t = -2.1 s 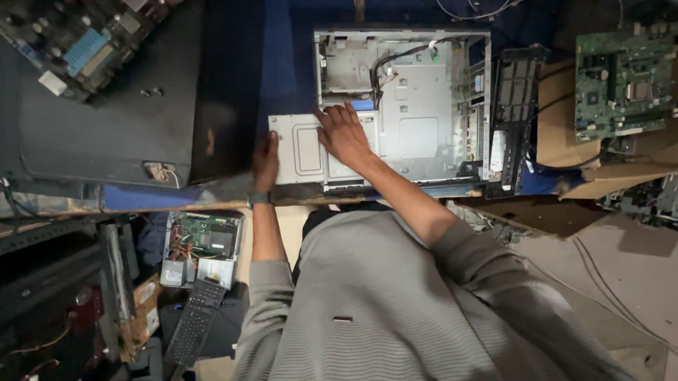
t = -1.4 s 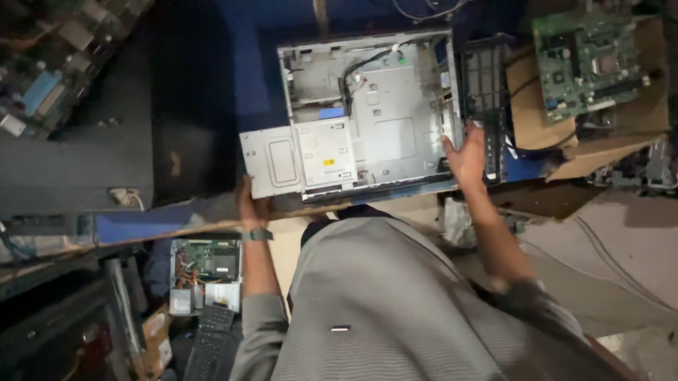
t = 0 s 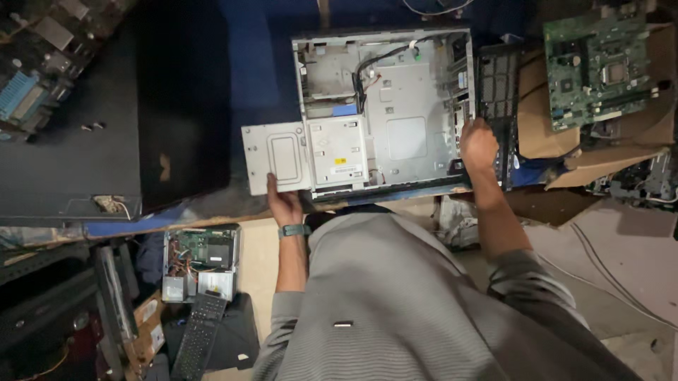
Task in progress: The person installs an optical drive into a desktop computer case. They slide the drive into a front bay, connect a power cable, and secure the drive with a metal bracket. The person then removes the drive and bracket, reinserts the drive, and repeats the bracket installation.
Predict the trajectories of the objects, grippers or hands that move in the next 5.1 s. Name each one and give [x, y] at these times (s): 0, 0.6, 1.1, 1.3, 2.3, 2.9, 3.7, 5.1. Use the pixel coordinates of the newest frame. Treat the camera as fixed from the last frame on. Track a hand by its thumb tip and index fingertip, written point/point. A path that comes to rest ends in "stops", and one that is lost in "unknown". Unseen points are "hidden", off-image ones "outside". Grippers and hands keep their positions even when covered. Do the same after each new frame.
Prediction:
silver optical drive: [278, 158] [277, 160] [278, 161] [279, 160] [271, 168] [270, 170] [270, 171] [345, 188]
left hand: [270, 175]/[275, 166] [270, 177]/[273, 169] [266, 181]/[270, 169] [242, 180]/[251, 172] [246, 158]/[244, 160] [242, 165]/[242, 161] [240, 162]/[239, 162] [341, 215]/[315, 180]
right hand: [466, 119]/[475, 126] [466, 121]/[474, 127] [465, 120]/[475, 126] [465, 119]/[475, 127] [471, 120]/[476, 124] [468, 123]/[476, 125] [470, 119]/[479, 119] [422, 144]/[406, 130]

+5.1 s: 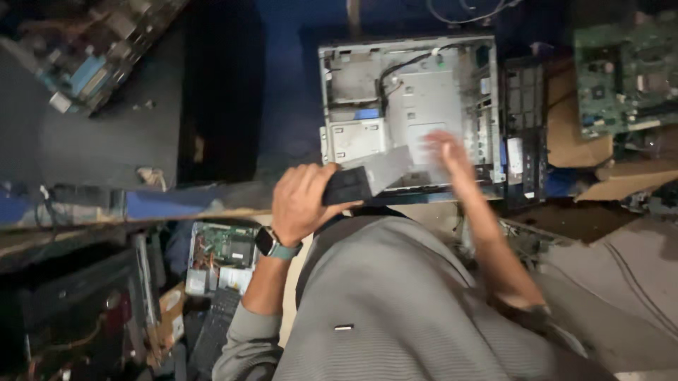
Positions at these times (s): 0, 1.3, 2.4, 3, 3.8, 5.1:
silver optical drive: [362, 177] [428, 146] [520, 148] [542, 105] outside [665, 165]
left hand: [357, 202]/[334, 167] [423, 149]/[421, 112] [338, 122]/[322, 98] [374, 138]/[329, 101] [389, 140]/[367, 99] [387, 141]/[368, 102]
right hand: [442, 141]/[427, 130] [456, 116]/[422, 128] [562, 156]/[548, 143] [588, 113]/[574, 100] outside outside

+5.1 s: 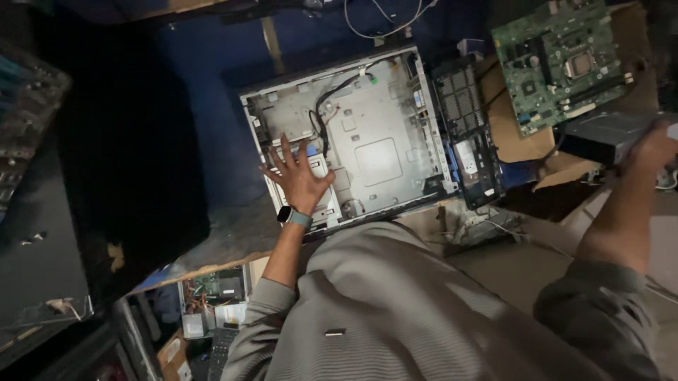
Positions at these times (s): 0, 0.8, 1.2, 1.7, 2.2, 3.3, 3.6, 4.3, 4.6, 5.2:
black cable bundle with connectors: [322, 98] [322, 98] [322, 98] [339, 100] [354, 111] [314, 107] stops
left hand: [332, 175]/[304, 141] [261, 179]/[242, 167] [278, 196]/[268, 189] [280, 197]/[271, 189] [279, 198]/[271, 192] [283, 194]/[289, 185] [283, 185]/[297, 183] [252, 187]/[266, 176] [264, 206]/[264, 198] [277, 207]/[278, 205]

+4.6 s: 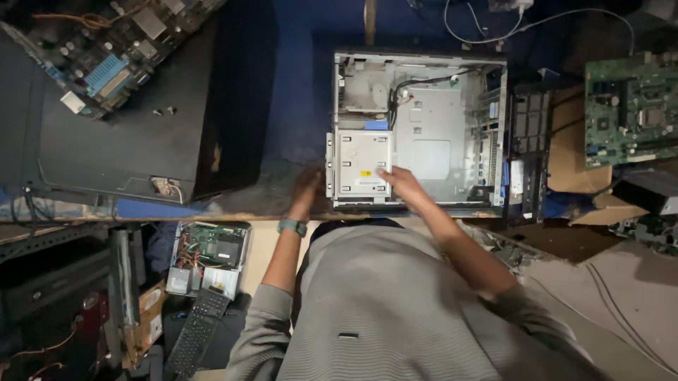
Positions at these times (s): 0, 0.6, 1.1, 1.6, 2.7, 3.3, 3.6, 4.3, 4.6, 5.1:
open desktop computer case: [417, 131] [416, 134] [406, 138] [405, 137] [427, 127] [427, 124] [409, 131] [406, 131] [411, 133] [411, 133]
left hand: [319, 169]/[317, 162] [331, 173]/[329, 172] [317, 175]/[316, 171] [324, 194]/[320, 187] [316, 161]/[317, 167] [315, 158]/[316, 166] [317, 178]/[315, 186] [322, 182]/[320, 188] [325, 167]/[307, 154] [362, 159]/[344, 135]
right hand: [381, 168]/[380, 169] [377, 169]/[374, 172] [368, 178]/[367, 176] [468, 197]/[491, 184] [510, 177]/[524, 184] [515, 176]/[533, 172] [484, 198]/[498, 191] [483, 193]/[495, 188] [481, 178]/[491, 170] [389, 155]/[383, 139]

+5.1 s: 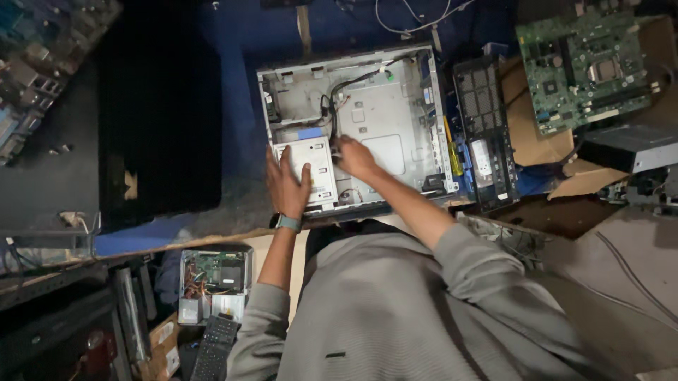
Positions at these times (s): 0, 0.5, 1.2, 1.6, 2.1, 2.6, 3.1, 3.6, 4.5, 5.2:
silver optical drive: [631, 149] [631, 149] [637, 150] [518, 165] [364, 184] [310, 191] [308, 167] [271, 201] [268, 196] [246, 213]
left hand: [307, 166]/[285, 146] [307, 167]/[286, 149] [287, 165]/[275, 153] [275, 166]/[269, 154] [291, 191]/[323, 170] [257, 184]/[282, 181] [233, 181]/[271, 167] [259, 141]/[294, 160] [246, 164]/[282, 164] [217, 219]/[190, 199]
right hand: [341, 158]/[333, 143] [462, 140]/[466, 131] [667, 123]/outside unknown

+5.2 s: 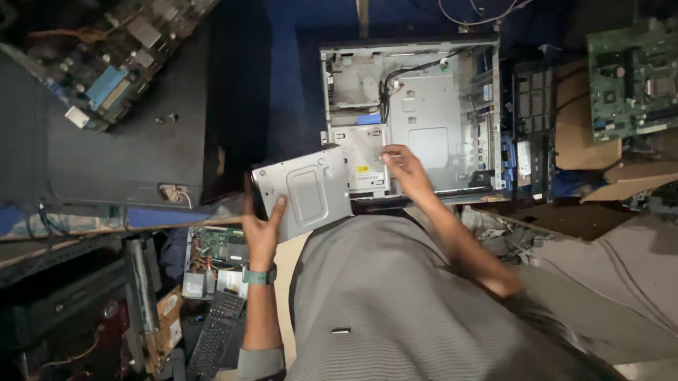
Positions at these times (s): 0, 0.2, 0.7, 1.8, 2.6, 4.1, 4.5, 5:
silver optical drive: [303, 194] [299, 198] [298, 212] [308, 178] [310, 182] [305, 179] [308, 173] [312, 175]
left hand: [285, 198]/[252, 176] [282, 205]/[246, 184] [279, 216]/[258, 205] [287, 180]/[269, 165] [288, 183]/[269, 168] [282, 178]/[270, 164] [285, 166]/[275, 151] [293, 173]/[285, 161]
right hand: [386, 159]/[384, 153] [388, 180]/[396, 165] [414, 205]/[416, 191] [424, 205]/[423, 190] [423, 205]/[422, 189] [417, 207]/[418, 193] stops

